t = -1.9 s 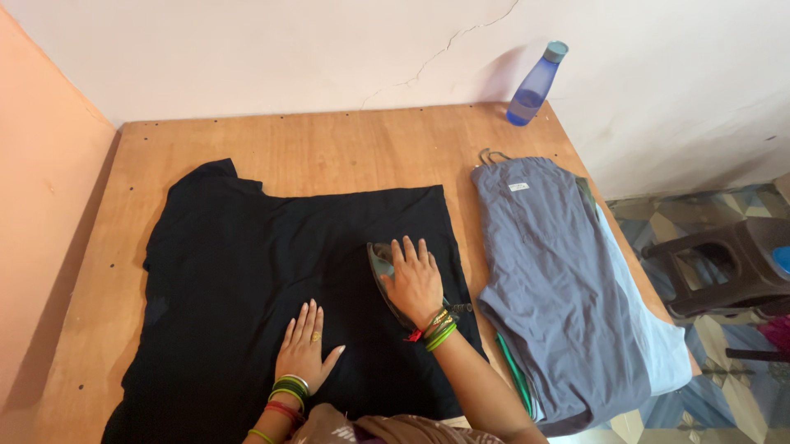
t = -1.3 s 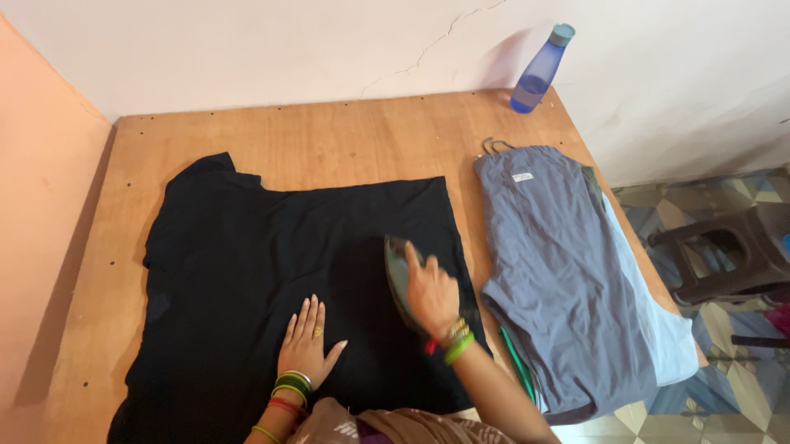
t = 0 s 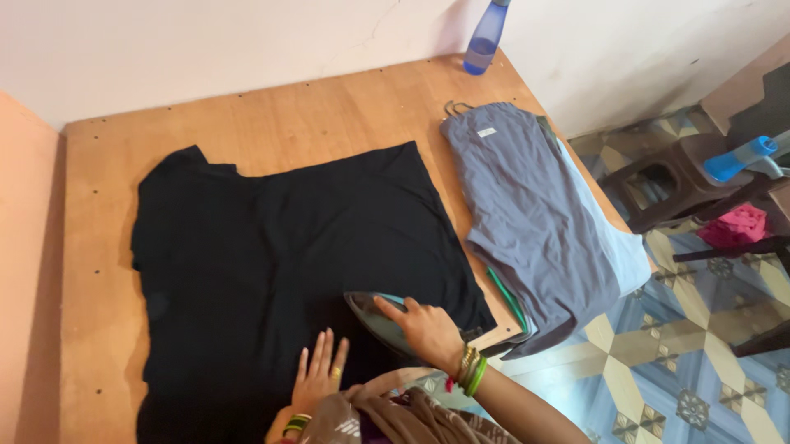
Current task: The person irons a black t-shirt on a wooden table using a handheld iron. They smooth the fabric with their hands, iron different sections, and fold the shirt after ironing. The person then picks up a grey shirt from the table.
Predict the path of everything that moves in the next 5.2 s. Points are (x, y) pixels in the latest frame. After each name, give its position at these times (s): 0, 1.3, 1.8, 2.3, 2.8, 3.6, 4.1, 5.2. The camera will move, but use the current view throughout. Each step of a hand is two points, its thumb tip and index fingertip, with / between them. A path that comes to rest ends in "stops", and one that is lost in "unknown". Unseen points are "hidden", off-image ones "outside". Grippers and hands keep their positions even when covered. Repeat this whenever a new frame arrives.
handheld iron: (395, 324) (342, 315) (393, 283) (423, 317) (461, 304) (480, 289) (427, 216) (356, 318)
left hand: (359, 384)/(343, 338) (343, 403)/(349, 390) (342, 401)/(346, 392) (345, 397)/(351, 392) (409, 359)/(417, 332) (436, 368)/(429, 326) (440, 371)/(427, 330) (342, 397)/(331, 372)
right hand: (408, 317)/(379, 290) (354, 301)/(335, 275) (408, 266)/(406, 248) (445, 308)/(439, 281) (480, 297)/(473, 270) (475, 291)/(464, 254) (422, 203)/(416, 175) (368, 299)/(346, 299)

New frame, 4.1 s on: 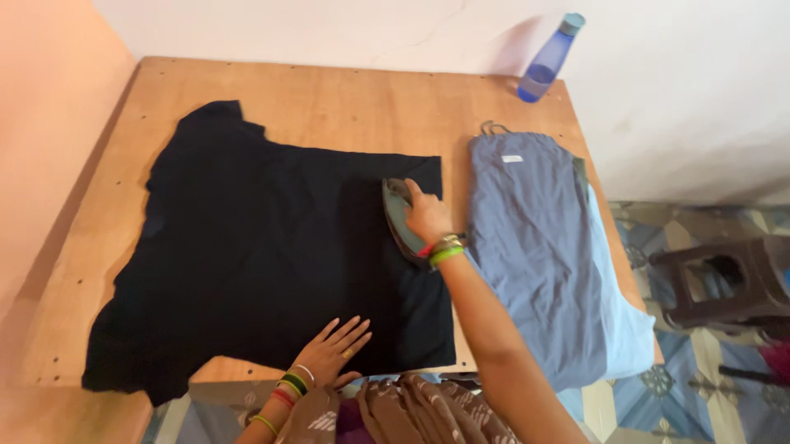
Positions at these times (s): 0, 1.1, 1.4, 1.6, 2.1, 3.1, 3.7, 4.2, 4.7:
handheld iron: (406, 221) (295, 292) (255, 253) (255, 315) (201, 272) (143, 254) (102, 258) (142, 292) (143, 324)
black t-shirt: (274, 253) (274, 253) (274, 253) (274, 253) (263, 237) (266, 226) (205, 233) (205, 233) (231, 248)
left hand: (364, 376)/(369, 332) (268, 365)/(265, 337) (246, 369)/(240, 340) (194, 365)/(175, 340) (168, 353)/(154, 343) (112, 256)/(110, 238) (91, 341)/(79, 329) (124, 367)/(108, 361) (115, 391)/(117, 381)
right hand: (405, 207)/(409, 179) (313, 278)/(293, 270) (269, 235)/(257, 228) (278, 294)/(258, 284) (221, 254)/(204, 245) (165, 239)/(153, 226) (120, 237)/(113, 233) (166, 276)/(150, 264) (130, 338)/(151, 314)

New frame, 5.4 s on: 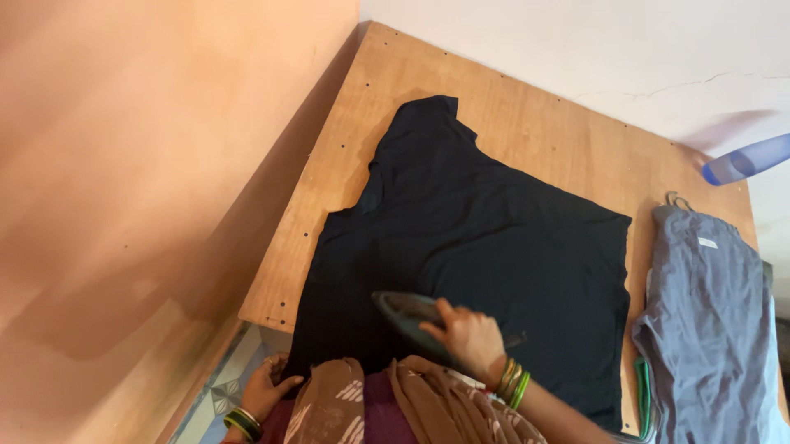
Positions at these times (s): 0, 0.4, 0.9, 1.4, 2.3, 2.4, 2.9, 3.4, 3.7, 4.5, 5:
handheld iron: (425, 327) (446, 245) (451, 255) (486, 319) (598, 349) (610, 328) (614, 326) (604, 365) (596, 374) (577, 350) (627, 283)
black t-shirt: (451, 271) (451, 271) (451, 271) (451, 271) (451, 271) (451, 271) (450, 263) (430, 259) (422, 252) (451, 282) (451, 282)
left hand: (302, 378)/(299, 358) (288, 379)/(280, 362) (403, 320)/(387, 267) (405, 322)/(389, 271) (464, 389)/(469, 343) (459, 386)/(481, 356) (461, 386)/(475, 364) (354, 360)/(375, 333) (351, 357)/(369, 351) (483, 373)/(506, 348) (482, 386)/(503, 364)
right hand: (423, 325)/(442, 308) (443, 228)/(464, 227) (449, 237)/(470, 230) (483, 321)/(496, 303) (597, 343)/(614, 329) (610, 316)/(628, 311) (611, 315)/(631, 309) (621, 373)/(633, 358) (619, 388)/(629, 370) (588, 341)/(600, 342) (640, 262)/(651, 272)

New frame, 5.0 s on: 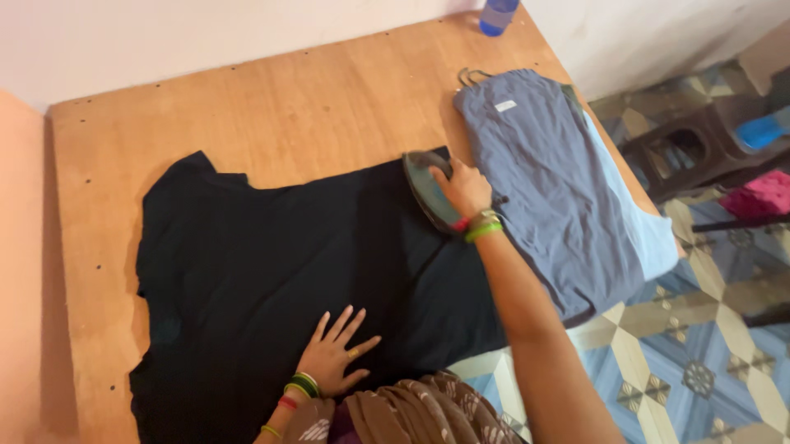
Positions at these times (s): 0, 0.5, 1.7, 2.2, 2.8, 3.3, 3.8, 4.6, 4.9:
handheld iron: (436, 191) (410, 205) (289, 267) (210, 229) (189, 261) (163, 288) (186, 322) (185, 293) (177, 293)
black t-shirt: (302, 290) (302, 290) (302, 290) (302, 290) (291, 296) (246, 305) (325, 290) (348, 275) (348, 290)
left hand: (368, 374)/(379, 339) (372, 388)/(382, 349) (310, 397)/(312, 357) (286, 395)/(291, 374) (152, 272)/(142, 259) (92, 293)/(63, 280) (196, 416)/(208, 400) (144, 160)/(141, 164) (116, 213)/(95, 197)
right hand: (431, 169)/(450, 167) (403, 193)/(415, 182) (273, 262)/(290, 244) (188, 218)/(214, 203) (172, 250)/(200, 230) (146, 283)/(172, 261) (178, 324)/(203, 300) (171, 301)/(197, 280) (167, 301)/(195, 281)

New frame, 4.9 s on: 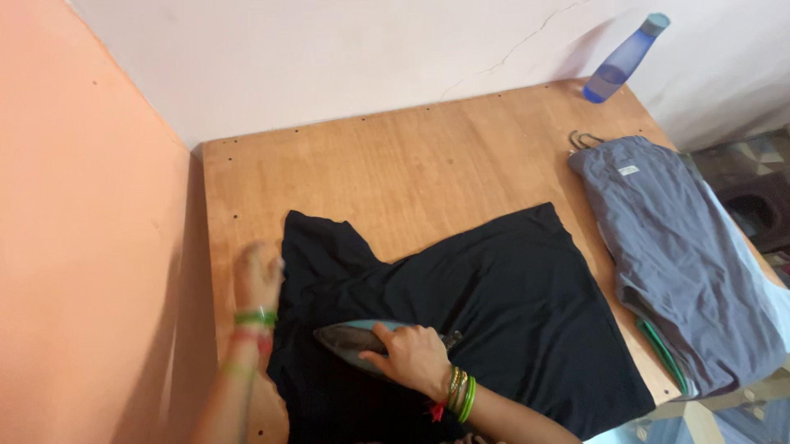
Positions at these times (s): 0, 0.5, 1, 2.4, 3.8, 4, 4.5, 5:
handheld iron: (368, 348) (348, 323) (373, 325) (407, 338) (423, 270) (419, 266) (509, 346) (494, 364)
black t-shirt: (451, 333) (451, 333) (451, 333) (451, 333) (451, 333) (451, 333) (445, 369) (418, 352)
left hand: (278, 260)/(263, 244) (317, 384)/(304, 354) (329, 417)/(316, 386) (413, 422)/(399, 398) (407, 425)/(394, 406) (405, 424)/(391, 411) (404, 336)/(396, 330) (345, 348)/(326, 322)
right hand: (362, 356)/(381, 336) (337, 316)/(355, 298) (362, 315)/(382, 299) (404, 341)/(385, 314) (409, 258)/(419, 242) (406, 257)/(415, 241) (506, 337)/(513, 316) (496, 367)/(507, 344)

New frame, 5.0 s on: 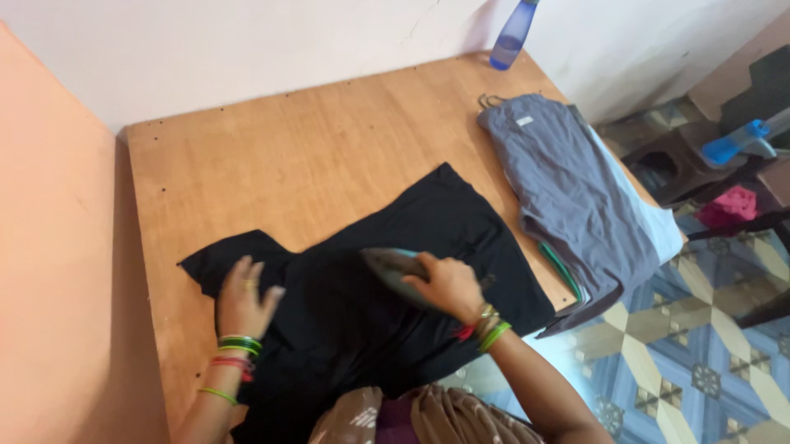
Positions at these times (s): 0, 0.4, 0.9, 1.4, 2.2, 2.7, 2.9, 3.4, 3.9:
handheld iron: (407, 277) (359, 266) (393, 245) (424, 235) (485, 174) (508, 210) (480, 181) (481, 255) (456, 351)
black t-shirt: (364, 308) (364, 308) (364, 308) (364, 308) (364, 308) (364, 308) (367, 286) (388, 286) (388, 286)
left hand: (277, 286)/(256, 263) (287, 292)/(268, 262) (284, 286)/(265, 261) (372, 287)/(345, 261) (354, 273)/(324, 257) (363, 289)/(334, 272) (346, 261)/(317, 242) (387, 348)/(365, 317) (371, 378)/(353, 344)
right hand: (408, 278)/(419, 260) (352, 254)/(368, 240) (386, 231)/(402, 221) (418, 227)/(430, 215) (478, 157)/(491, 152) (505, 198)/(512, 179) (472, 170)/(481, 157) (478, 244)/(492, 233) (453, 342)/(464, 324)

